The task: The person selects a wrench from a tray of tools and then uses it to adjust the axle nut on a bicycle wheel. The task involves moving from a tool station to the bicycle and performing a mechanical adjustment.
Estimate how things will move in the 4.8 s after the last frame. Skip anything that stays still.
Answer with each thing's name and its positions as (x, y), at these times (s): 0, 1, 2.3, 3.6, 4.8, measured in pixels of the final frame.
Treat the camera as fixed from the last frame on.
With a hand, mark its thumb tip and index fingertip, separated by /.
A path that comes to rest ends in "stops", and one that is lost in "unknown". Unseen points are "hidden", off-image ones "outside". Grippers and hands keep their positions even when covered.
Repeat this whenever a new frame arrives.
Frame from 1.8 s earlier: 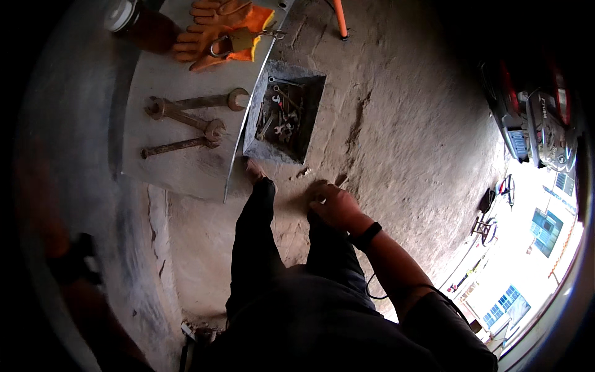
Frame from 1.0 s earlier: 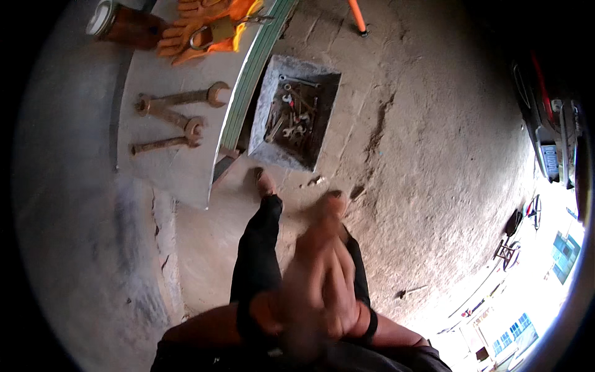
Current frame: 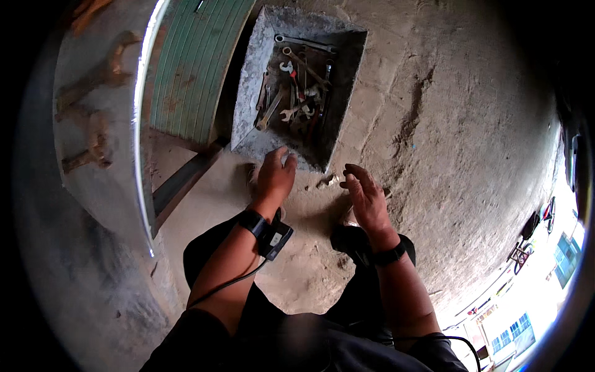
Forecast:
dark double open-end wrench: (295, 112) (300, 112) (308, 131) (320, 136) (376, 127)
left hand: (292, 155)/(283, 148) (294, 112)/(298, 115) (304, 125)/(307, 130) (318, 136)/(321, 139) (280, 118)/(268, 110)
right hand: (349, 178)/(349, 169) (352, 135)/(351, 124) (354, 128)/(352, 119) (352, 125)/(351, 117) (371, 115)/(368, 117)

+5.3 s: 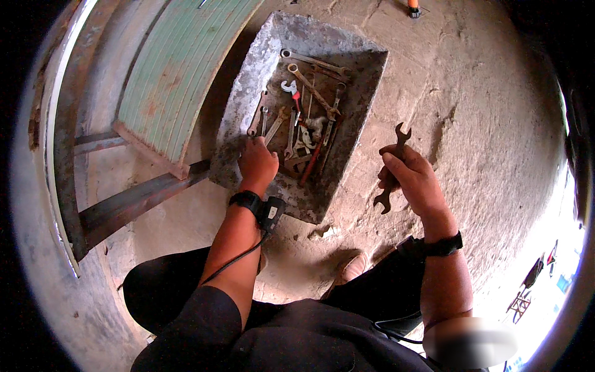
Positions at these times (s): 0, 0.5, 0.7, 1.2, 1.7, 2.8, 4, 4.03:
red-and-black handled universal wrench: (297, 101) (297, 101) (297, 101) (297, 105) (287, 104) (417, 157) (422, 163) (422, 164)
dark double open-end wrench: (393, 167) (396, 169) (404, 174) (409, 176) (395, 166) (409, 158) (413, 162) (414, 162)
left hand: (271, 153)/(260, 141) (298, 144)/(289, 141) (302, 141)/(292, 138) (300, 139)/(290, 139) (285, 136)/(292, 132) (274, 149)/(264, 143) (270, 141)/(264, 140) (266, 139)/(261, 139)
right hand: (386, 155)/(382, 156) (390, 157)/(385, 158) (400, 162)/(394, 160) (407, 167)/(400, 163) (389, 154)/(384, 155) (419, 134)/(398, 135) (423, 142)/(404, 141) (424, 142)/(404, 141)

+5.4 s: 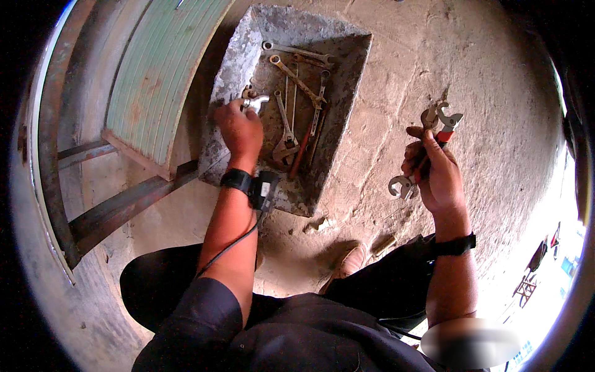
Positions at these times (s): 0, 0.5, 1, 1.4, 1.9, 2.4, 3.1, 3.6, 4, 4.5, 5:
red-and-black handled universal wrench: (428, 154) (444, 162) (440, 158) (422, 141) (414, 134) (400, 139) (389, 162) (386, 166) (394, 165) (400, 165) (408, 164)
dark double open-end wrench: (419, 153) (434, 160) (432, 157) (415, 139) (407, 134) (391, 142) (374, 163) (372, 168) (375, 168) (382, 167) (391, 174)
long silver double ring wrench: (320, 99) (320, 99) (287, 108) (215, 81) (333, 117) (355, 181) (318, 138) (309, 141) (314, 136) (325, 126) (340, 122)
brass-toned combination wrench: (297, 80) (297, 80) (286, 83) (264, 67) stops
left hand: (250, 107)/(239, 102) (311, 129)/(302, 127) (275, 126)/(276, 130) (211, 97)/(213, 99) (247, 147)/(254, 136) (279, 188)/(287, 164) (199, 80)/(219, 54) (178, 71)/(219, 44) (177, 71)/(219, 44) (191, 59)/(231, 40) (199, 54)/(235, 39)
right hand: (430, 133)/(410, 133) (445, 143)/(426, 140) (443, 138)/(422, 135) (422, 118)/(404, 120) (413, 111)/(394, 114) (385, 127)/(376, 136) (365, 169)/(353, 158) (361, 177)/(354, 173) (372, 175)/(361, 164) (379, 176)/(368, 162) (388, 172)/(376, 167)

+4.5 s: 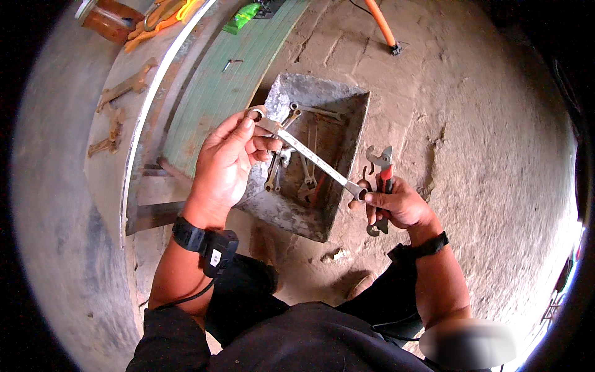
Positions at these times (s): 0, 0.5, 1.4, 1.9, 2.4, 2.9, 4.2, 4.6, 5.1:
red-and-black handled universal wrench: (384, 190) (387, 187) (381, 188) (372, 198) (372, 182) (377, 175) (312, 179) (285, 171) (311, 284)
dark double open-end wrench: (370, 193) (374, 195) (368, 191) (360, 200) (363, 185) (366, 174) (315, 183) (303, 180) (359, 261)
long silver double ring wrench: (309, 154) (312, 153) (310, 152) (309, 159) (280, 148) (285, 167) (292, 157) hidden hidden
left hand: (245, 120)/(264, 110) (248, 117)/(267, 109) (251, 117)/(266, 114) (287, 144)/(299, 141) (267, 132)/(278, 130) (289, 161)/(285, 161) (314, 195)/(308, 187) (289, 191)/(281, 184) (293, 302)/(293, 285)
right hand: (367, 199)/(361, 190) (370, 193)/(363, 191) (364, 198)/(360, 197) (354, 214)/(351, 207) (356, 178)/(349, 177) (374, 170)/(354, 155) (317, 166)/(309, 159) (310, 178)/(314, 175) (357, 256)/(327, 253)

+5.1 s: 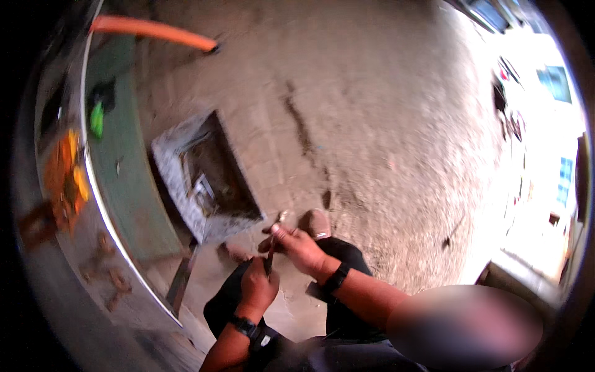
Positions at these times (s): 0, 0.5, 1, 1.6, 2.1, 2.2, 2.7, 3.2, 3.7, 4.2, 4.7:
red-and-black handled universal wrench: (271, 256) (426, 274) (526, 188) (532, 144) (523, 109) (522, 111) (534, 121) (534, 119) (535, 114) (538, 116) (542, 122)
dark double open-end wrench: (280, 228) (445, 258) (507, 210) (530, 185) (537, 186) (535, 184) (531, 181) (529, 183) (533, 170) (530, 161) (530, 156)
left hand: (274, 270)/(266, 262) (426, 282)/(403, 275) (533, 181)/(519, 195) (534, 145)/(529, 145) (525, 114)/(520, 112) (524, 114)/(519, 113) (536, 124)/(532, 122) (535, 121)/(531, 120) (536, 116)/(533, 114) (539, 118)/(536, 115) (542, 124)/(540, 122)
right hand: (275, 229)/(263, 236) (461, 245)/(434, 239) (536, 191)/(525, 183) (533, 190)/(527, 184) (540, 187)/(535, 183) (538, 185)/(533, 182) (533, 182)/(528, 181) (531, 182)/(527, 182) (534, 169)/(531, 169) (531, 160)/(529, 160) (531, 155)/(528, 155)

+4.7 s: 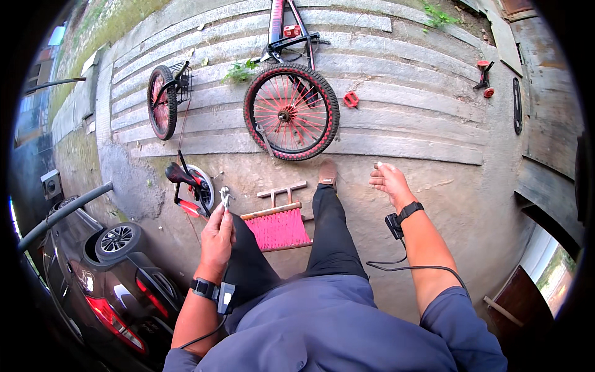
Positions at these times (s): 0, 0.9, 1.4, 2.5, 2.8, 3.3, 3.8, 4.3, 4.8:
red-and-black handled universal wrench: (224, 212) (248, 135) (234, 131) (256, 145) (272, 148) (273, 147) (272, 147) (275, 147) (272, 143)
red-spoked bicycle wheel with sprocket: (290, 113) (289, 110) (284, 116) (241, 153) (240, 149) (236, 145) stops
left hand: (228, 213)/(228, 201) (251, 134)/(251, 129) (233, 128)/(235, 120) (257, 143)/(259, 136) (271, 145)/(271, 139) (272, 142)/(275, 136) (271, 139)/(275, 134) (276, 143)/(281, 140) (275, 140)/(276, 136)
right hand: (378, 163)/(375, 166) (335, 112)/(343, 108) (327, 109)/(334, 102) (271, 137)/(280, 124) (276, 140)/(286, 126) (273, 143)/(280, 131) stops

